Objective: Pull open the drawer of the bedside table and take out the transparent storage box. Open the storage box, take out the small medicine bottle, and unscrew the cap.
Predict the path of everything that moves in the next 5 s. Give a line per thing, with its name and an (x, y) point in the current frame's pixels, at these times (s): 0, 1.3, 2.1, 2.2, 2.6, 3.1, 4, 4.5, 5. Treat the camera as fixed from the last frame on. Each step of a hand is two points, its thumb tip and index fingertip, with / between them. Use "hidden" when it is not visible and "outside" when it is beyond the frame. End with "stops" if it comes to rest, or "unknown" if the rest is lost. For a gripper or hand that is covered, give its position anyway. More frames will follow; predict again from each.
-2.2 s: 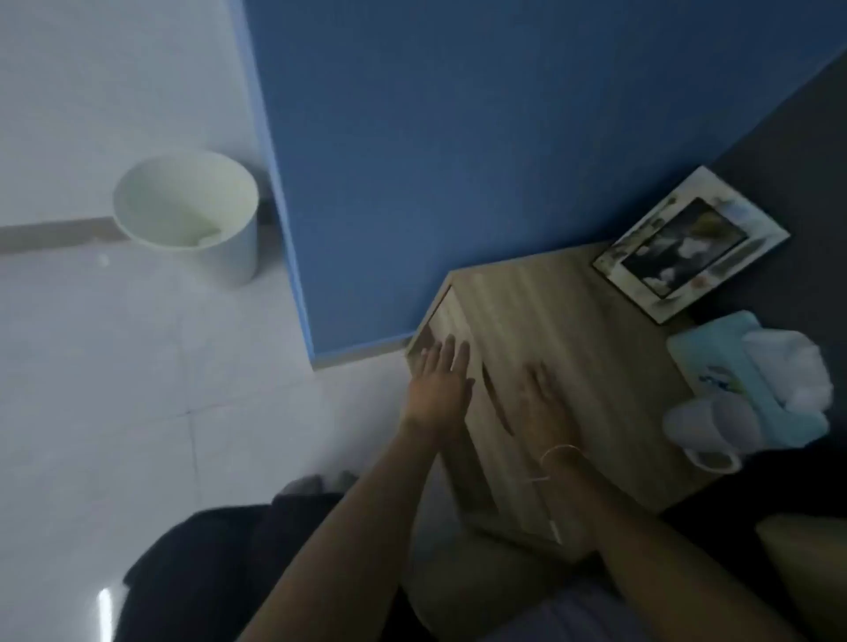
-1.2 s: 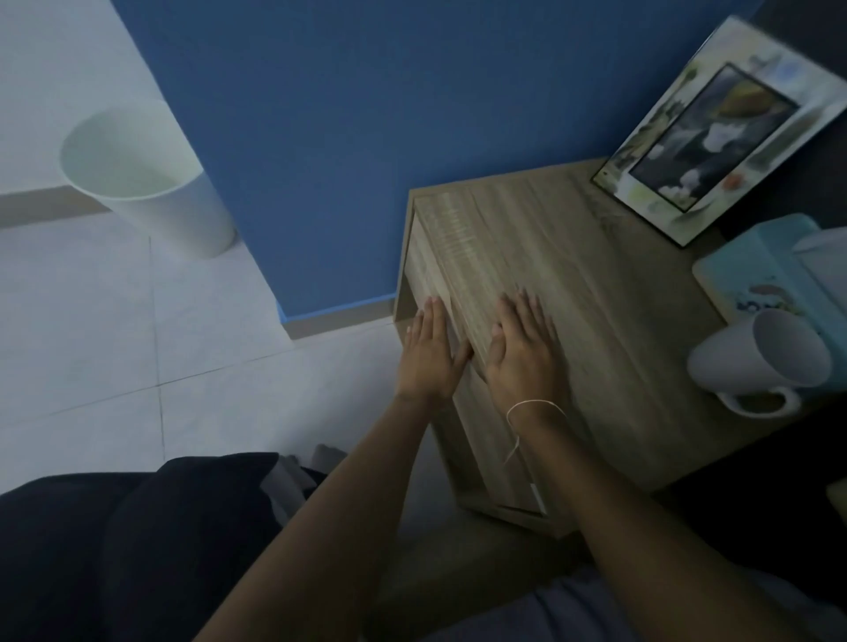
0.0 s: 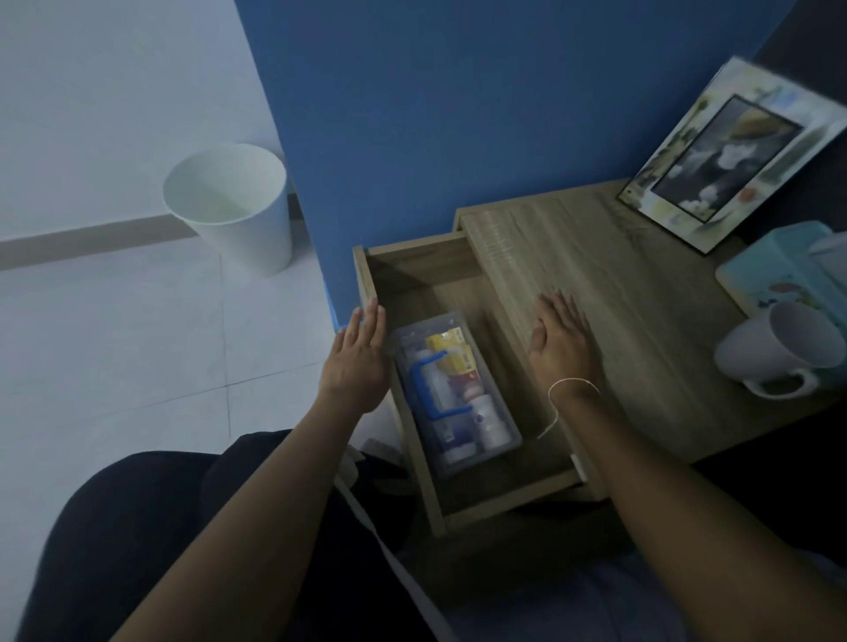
transparent storage box with blue handle: (451, 392) (451, 392) (437, 357) (439, 358) (454, 322) (592, 261) (634, 221) stops
left hand: (387, 346)/(378, 304) (433, 338)/(419, 299) (441, 324)/(415, 314) (442, 325)/(417, 315) (445, 271)/(415, 273) (548, 212)/(509, 190) (538, 274)/(531, 229) (553, 233)/(546, 194) (549, 238)/(539, 195)
right hand: (544, 326)/(543, 297) (414, 399)/(436, 355) (400, 454)/(467, 370) (406, 454)/(471, 368) (413, 418)/(480, 322) (538, 349)/(605, 243) (581, 305)/(607, 266) (592, 263)/(614, 231) (591, 255)/(617, 223)

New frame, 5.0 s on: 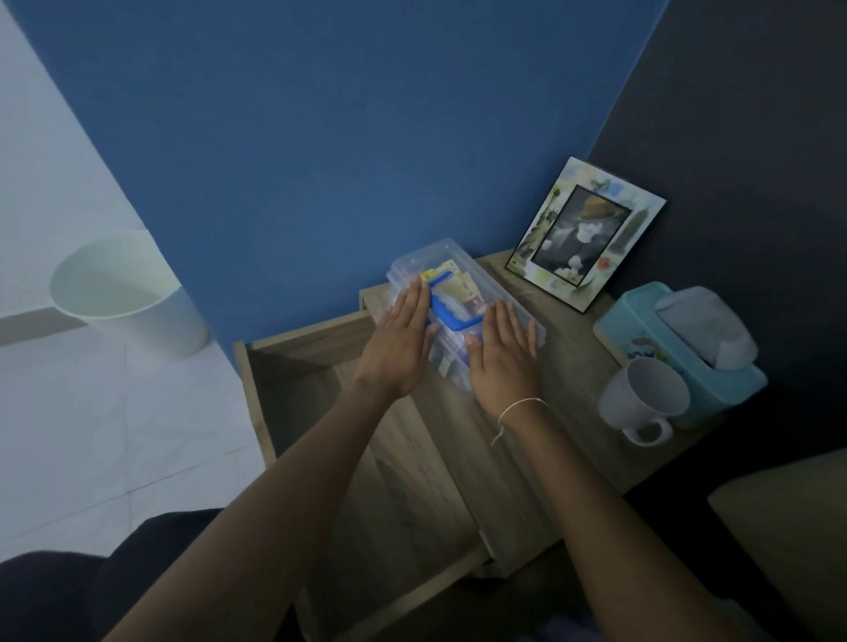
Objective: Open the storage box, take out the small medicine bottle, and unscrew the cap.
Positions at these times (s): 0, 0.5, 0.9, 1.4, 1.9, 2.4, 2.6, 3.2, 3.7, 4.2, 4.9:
transparent storage box with blue handle: (462, 311) (462, 311) (462, 311) (457, 310) (462, 303) (464, 303) (464, 303) (479, 302) (482, 300) stops
left hand: (433, 321)/(421, 282) (418, 340)/(403, 315) (426, 338)/(414, 317) (409, 333)/(420, 278) (427, 327)/(425, 281) (433, 308)/(431, 322) (431, 317)/(426, 322) (426, 289)/(398, 252) (427, 298)/(401, 269) (433, 305)/(403, 272) (490, 322)/(493, 292)
right hand: (472, 334)/(493, 302) (472, 333)/(492, 300) (471, 333)/(491, 300) (458, 339)/(489, 295) (475, 335)/(497, 282) (475, 338)/(498, 284) (473, 352)/(499, 285) (569, 260)/(594, 271) (537, 273)/(586, 264) (548, 340)/(581, 324) (499, 405)/(516, 383)

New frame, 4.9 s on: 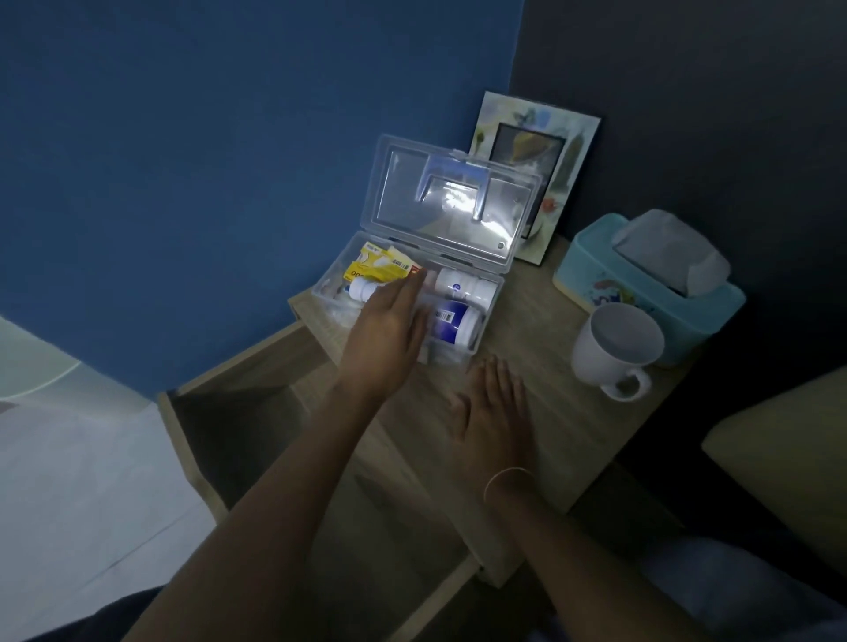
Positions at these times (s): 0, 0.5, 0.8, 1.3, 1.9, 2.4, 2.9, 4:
small clear medicine bottle: hidden hidden hidden (406, 288) (411, 426) (421, 482) hidden (470, 463)
pink bottle cap: (431, 279) (426, 280) (423, 280) (416, 280) (419, 402) (422, 453) (420, 466) (469, 439)
left hand: (424, 308)/(422, 272) (428, 281)/(434, 273) (430, 284)/(437, 273) (418, 298)/(412, 264) (411, 430)/(418, 383) (427, 482)/(419, 444) (436, 480)/(404, 464) (479, 458)/(467, 437)
right hand: (460, 395)/(478, 363) (460, 397)/(481, 363) (459, 397)/(479, 363) (460, 398)/(480, 360) (431, 420)/(408, 423) (434, 456)/(408, 463) (428, 479)/(402, 478) (484, 450)/(459, 436)

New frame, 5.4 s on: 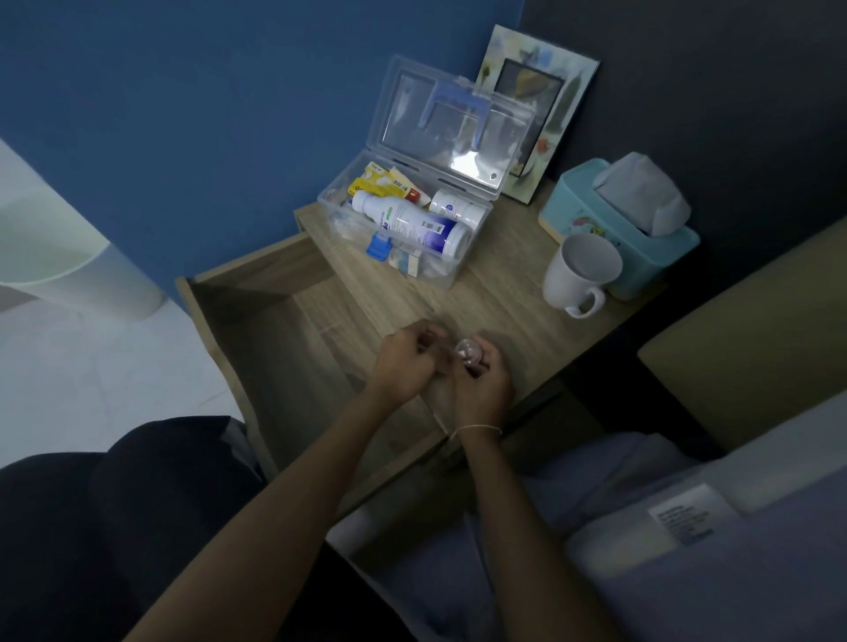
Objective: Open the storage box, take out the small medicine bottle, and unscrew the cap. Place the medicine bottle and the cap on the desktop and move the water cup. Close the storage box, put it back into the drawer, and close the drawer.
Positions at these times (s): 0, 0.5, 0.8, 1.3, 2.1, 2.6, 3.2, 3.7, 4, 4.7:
white mug: (582, 271) (582, 271) (582, 271) (582, 271) (582, 271) (584, 272) (528, 287) (510, 324) (508, 323) (497, 326)
left hand: (441, 344)/(447, 334) (449, 350)/(450, 337) (446, 356)/(446, 336) (447, 356)/(448, 334) (415, 333)/(413, 297) (415, 334)/(409, 297) (416, 332)/(409, 295) (415, 332)/(409, 296) (412, 326)/(404, 291) (364, 231)/(352, 190)
right hand: (449, 353)/(468, 340) (460, 354)/(475, 344) (460, 360)/(472, 344) (470, 362)/(479, 346) (523, 287)/(554, 264) (559, 290)/(607, 284) (531, 304)/(548, 297) (514, 356)/(536, 339) (509, 339)/(555, 321) (477, 126)/(516, 82)

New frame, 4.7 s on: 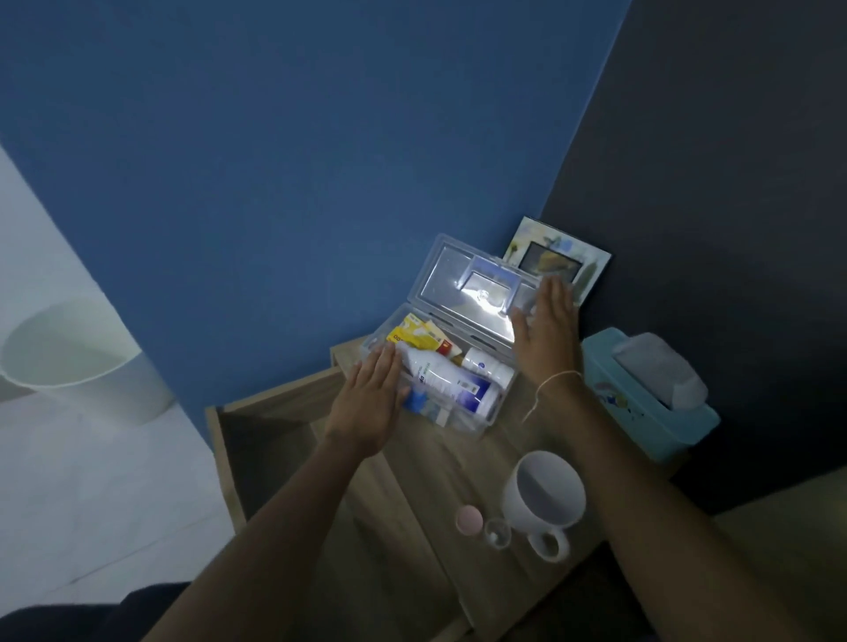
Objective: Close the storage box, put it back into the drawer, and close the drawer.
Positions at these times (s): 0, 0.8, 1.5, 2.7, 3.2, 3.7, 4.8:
transparent storage box with blue handle: (450, 357) (441, 366) (440, 365) (429, 366) (429, 363) stops
left hand: (403, 385)/(396, 344) (387, 377)/(377, 336) (386, 385)/(403, 338) (399, 399)/(404, 389) (419, 383)/(403, 389) (420, 383)/(419, 397) (413, 373)/(421, 390)
right hand: (516, 306)/(549, 274) (478, 371)/(486, 339) (461, 413)/(459, 366) (450, 373)/(467, 336) (451, 371)/(466, 333) (451, 373)/(463, 335) (448, 372)/(458, 336)

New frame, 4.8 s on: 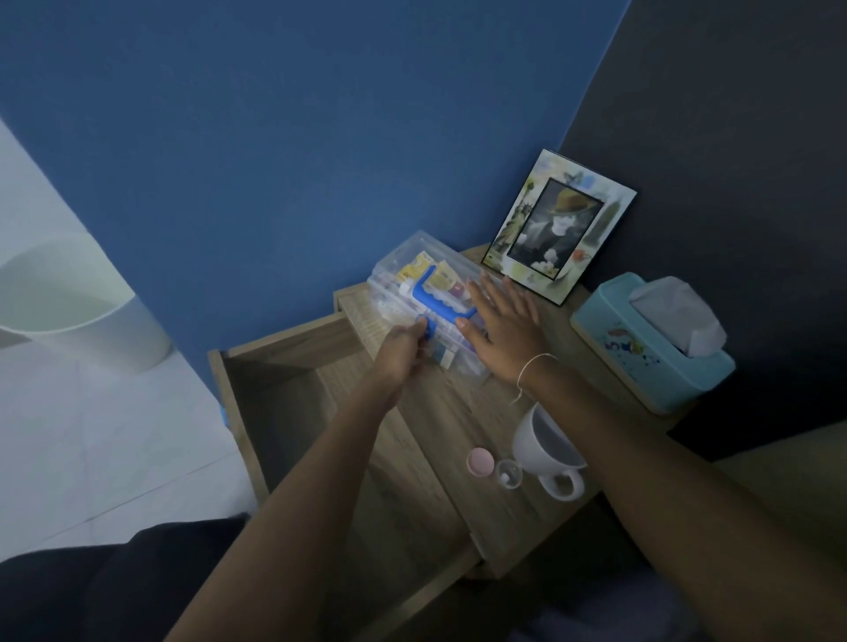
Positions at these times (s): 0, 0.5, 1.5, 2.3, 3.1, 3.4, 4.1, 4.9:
transparent storage box with blue handle: (441, 303) (437, 311) (437, 309) (412, 338) (309, 498) (310, 491) (306, 471) (306, 471)
left hand: (424, 318)/(433, 335) (407, 322)/(401, 329) (428, 311)/(393, 276) (418, 330)/(379, 316) (326, 474)/(301, 446) (337, 480)/(289, 458) (358, 483)/(318, 435) (279, 443)/(224, 431)
right hand: (461, 316)/(471, 279) (453, 312)/(467, 285) (471, 297)/(485, 269) (436, 316)/(437, 316) (349, 446)/(354, 441) (351, 453)/(357, 440) (352, 469)/(358, 422) (397, 370)/(407, 338)

